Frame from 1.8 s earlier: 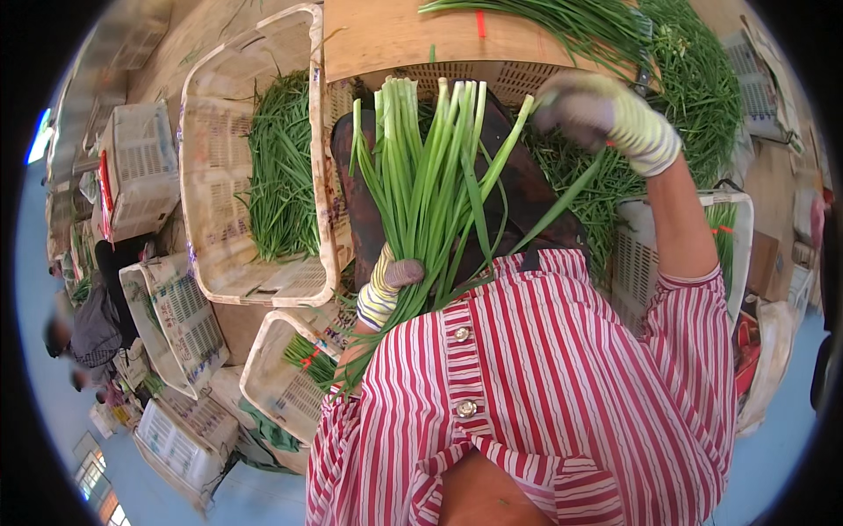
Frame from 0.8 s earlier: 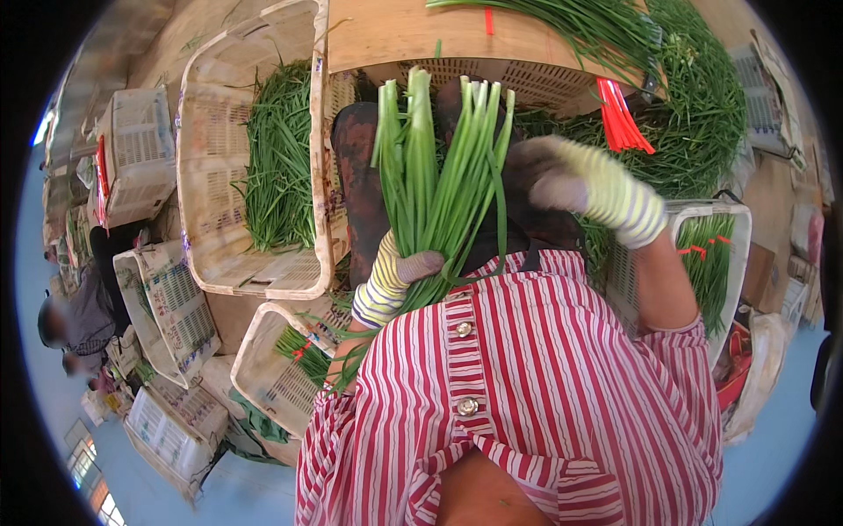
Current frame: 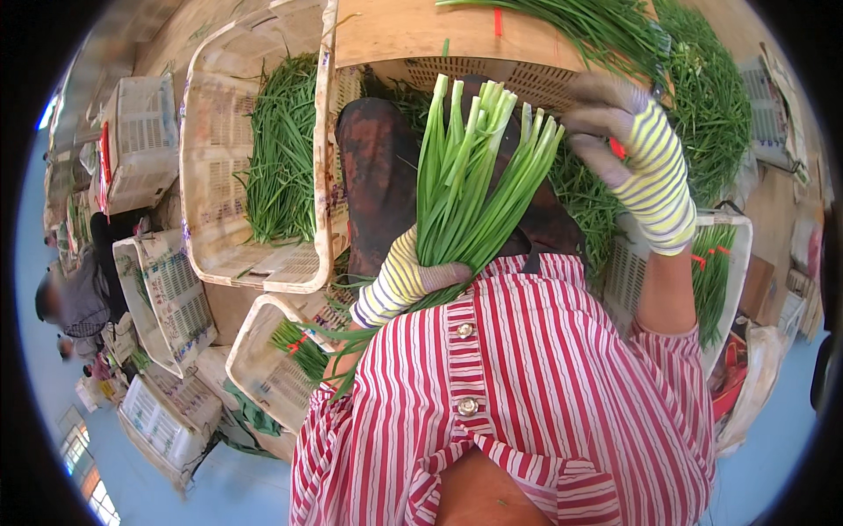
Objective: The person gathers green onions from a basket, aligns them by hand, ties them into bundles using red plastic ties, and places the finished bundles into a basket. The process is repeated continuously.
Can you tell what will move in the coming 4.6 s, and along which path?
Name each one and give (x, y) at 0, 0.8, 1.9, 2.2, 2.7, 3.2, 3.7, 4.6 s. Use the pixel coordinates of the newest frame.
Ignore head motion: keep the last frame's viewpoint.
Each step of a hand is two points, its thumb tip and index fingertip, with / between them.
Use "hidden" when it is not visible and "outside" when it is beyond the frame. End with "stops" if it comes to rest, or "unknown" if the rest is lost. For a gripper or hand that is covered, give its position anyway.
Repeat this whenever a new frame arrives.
bunch of green onions: (468, 210) (467, 217) (486, 214) (489, 213) (480, 212) (454, 203) (459, 206) (465, 209)
left hand: (468, 273)/(466, 217) (470, 274)/(460, 219) (474, 280)/(473, 223) (476, 280)/(470, 219) (475, 272)/(463, 208) (454, 270)/(449, 214) (458, 273)/(452, 215) (460, 280)/(459, 217)
right hand: (585, 145)/(577, 116) (482, 158)/(469, 135) (571, 136)/(568, 103) (517, 127)/(513, 118) (507, 107)/(507, 94) (681, 65)/(675, 64) (519, 118)/(513, 104) (550, 89)/(533, 97)

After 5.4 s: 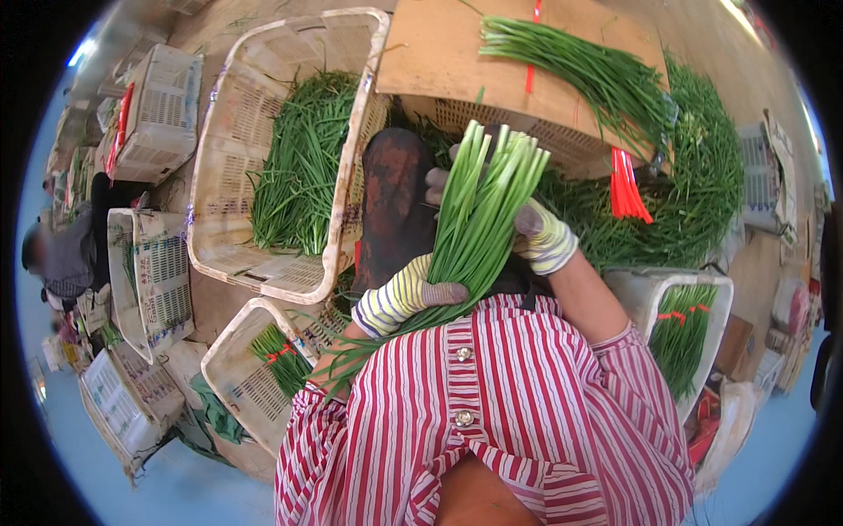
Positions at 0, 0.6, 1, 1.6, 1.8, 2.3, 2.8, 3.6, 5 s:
bunch of green onions: (472, 239) (449, 250) (414, 244) hidden (199, 12) outside (557, 46) hidden hidden
left hand: (467, 298)/(480, 264) (369, 269)/(387, 179) (434, 162)/(435, 122) unknown
right hand: (533, 218)/(455, 159) (462, 197)/(429, 181) (399, 215)/(375, 190) (374, 167)/(359, 48) (243, 178)/outside outside (577, 68)/(573, 54) (595, 85)/(587, 51) (350, 148)/(343, 138)

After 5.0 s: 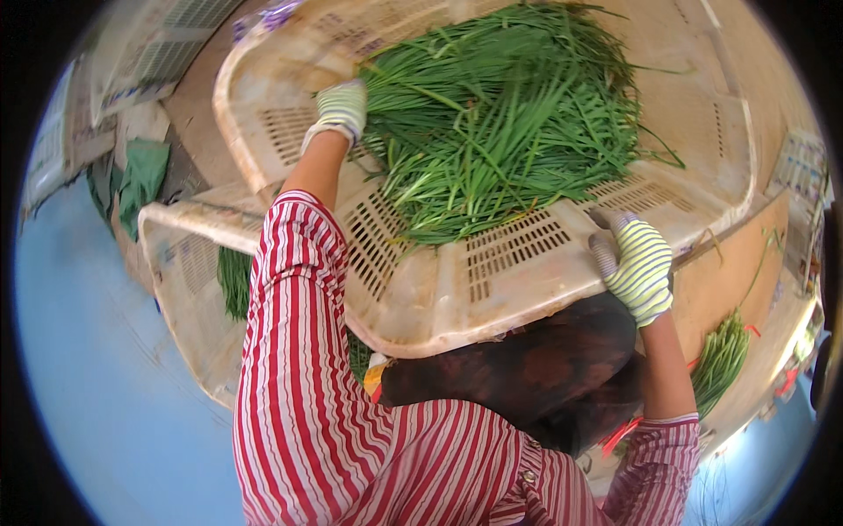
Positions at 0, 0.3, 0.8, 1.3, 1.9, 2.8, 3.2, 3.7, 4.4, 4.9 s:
bunch of green onions: (428, 89) (437, 97) (466, 114) (484, 116) hidden (734, 383) (715, 444) (688, 434) (691, 424) (641, 500)
left hand: (354, 91)/(353, 96) (377, 128)/(377, 119) (427, 171)/(419, 140) (463, 162)/(418, 120) (445, 171)/(410, 120) (726, 404)/(736, 382) (709, 446)/(720, 424) (715, 441)/(727, 423) (713, 437)/(732, 420) (634, 485)/(669, 436)
right hand: (597, 239)/(601, 211) (447, 140)/(436, 162) (442, 154)/(440, 158) (466, 179)/(470, 183) (785, 193)/(783, 187) (638, 474)/(697, 418) (689, 467)/(696, 446) (646, 477)/(652, 464) (567, 453)/(585, 439) (609, 436)/(637, 428)

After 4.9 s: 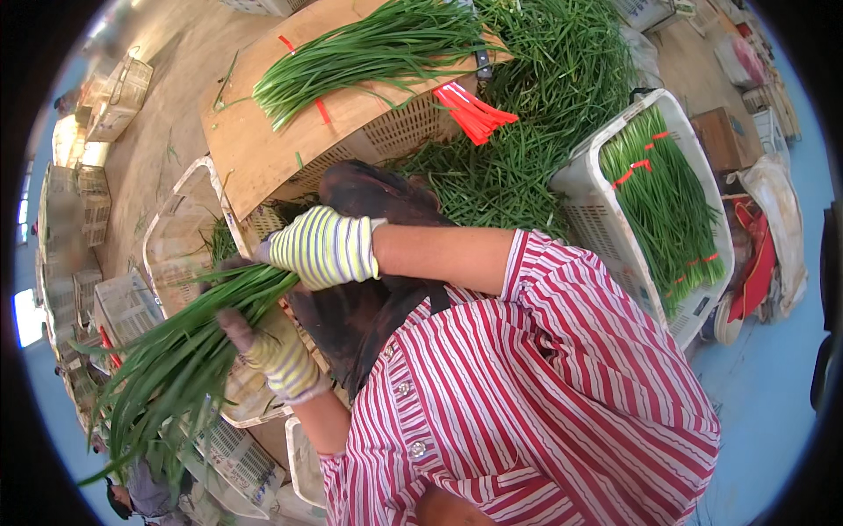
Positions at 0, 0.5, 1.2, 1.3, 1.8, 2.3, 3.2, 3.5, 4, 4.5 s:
bunch of green onions: (198, 335) (305, 342) (342, 303) (345, 301) (372, 287) (359, 290) (348, 305) (372, 292) (383, 292) (369, 288)
left hand: (226, 312)/(220, 273) (340, 356)/(307, 297) (370, 338)/(346, 285) (372, 336)/(346, 284) (389, 343)/(370, 283) (381, 331)/(355, 286) (370, 335)/(367, 298) (370, 342)/(381, 304) (396, 334)/(380, 286) (387, 327)/(364, 277)
right hand: (292, 281)/(273, 259) (280, 302)/(264, 307) (333, 258)/(305, 238) (338, 256)/(307, 236) (374, 130)/(363, 133) (405, 197)/(383, 162) (338, 261)/(323, 244) (372, 223)/(369, 219) (387, 192)/(361, 171) (367, 156)/(358, 151)

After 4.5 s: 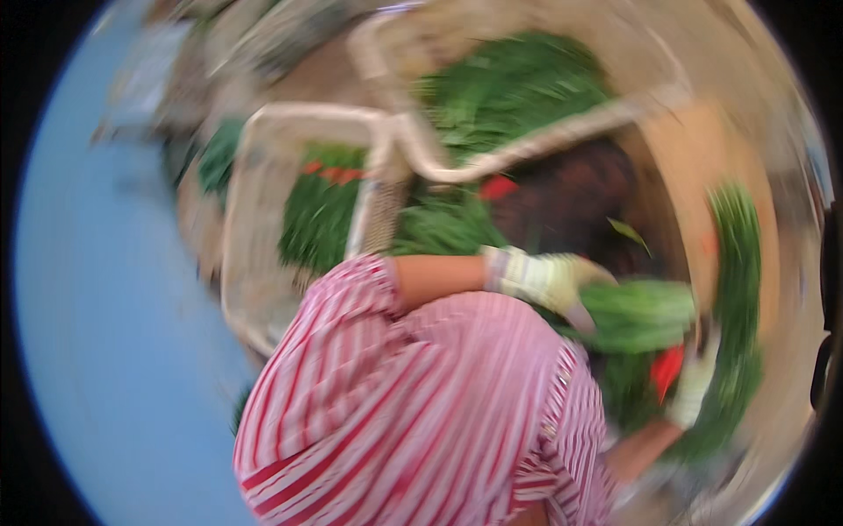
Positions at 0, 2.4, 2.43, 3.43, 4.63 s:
bunch of green onions: (613, 313) (601, 292) (601, 293) (594, 289) (626, 226)
left hand: (584, 334)/(610, 295) (574, 314)/(602, 276) (573, 315)/(601, 279) (575, 305)/(598, 274) (724, 216)/(723, 209)
right hand: (702, 332)/(703, 316) (664, 330)/(649, 318) (676, 348)/(660, 338) (637, 362)/(654, 338) (716, 268)/(729, 216)

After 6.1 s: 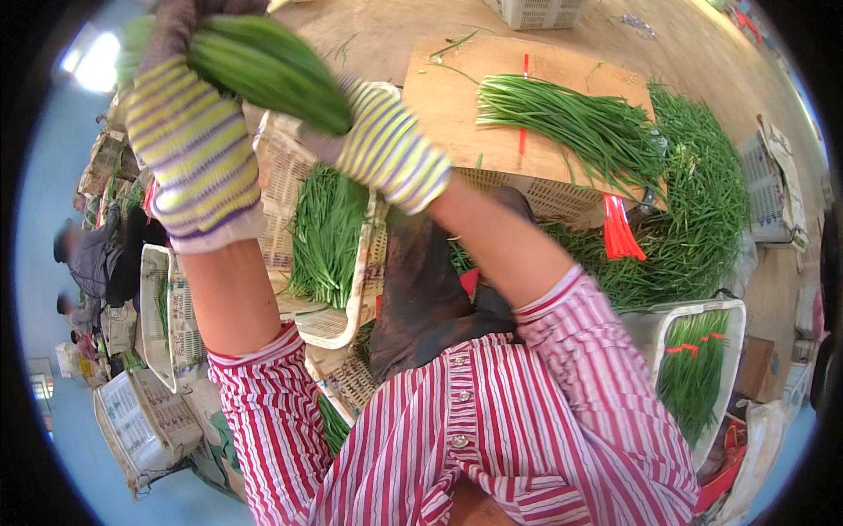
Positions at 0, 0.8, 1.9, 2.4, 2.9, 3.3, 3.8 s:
bunch of green onions: (270, 72) (539, 110) hidden hidden hidden hidden hidden
large bundle of green onions: (569, 118) (569, 118) (536, 105) (540, 109) (543, 104) (552, 103) (551, 105)
red plastic tie: (522, 142) (522, 142) (497, 132) (502, 142) (516, 101) stops
left hand: (173, 7)/outside (504, 66)/(496, 56) (519, 90)/(515, 89) (519, 80)/(513, 83) (511, 100)/(514, 94) (506, 110)/(520, 100) (524, 96)/(516, 107)
right hand: (293, 140)/(298, 94) (546, 124)/(545, 106) (517, 63)/(515, 68) (506, 183)/(496, 173) (516, 115)/(513, 116) stops

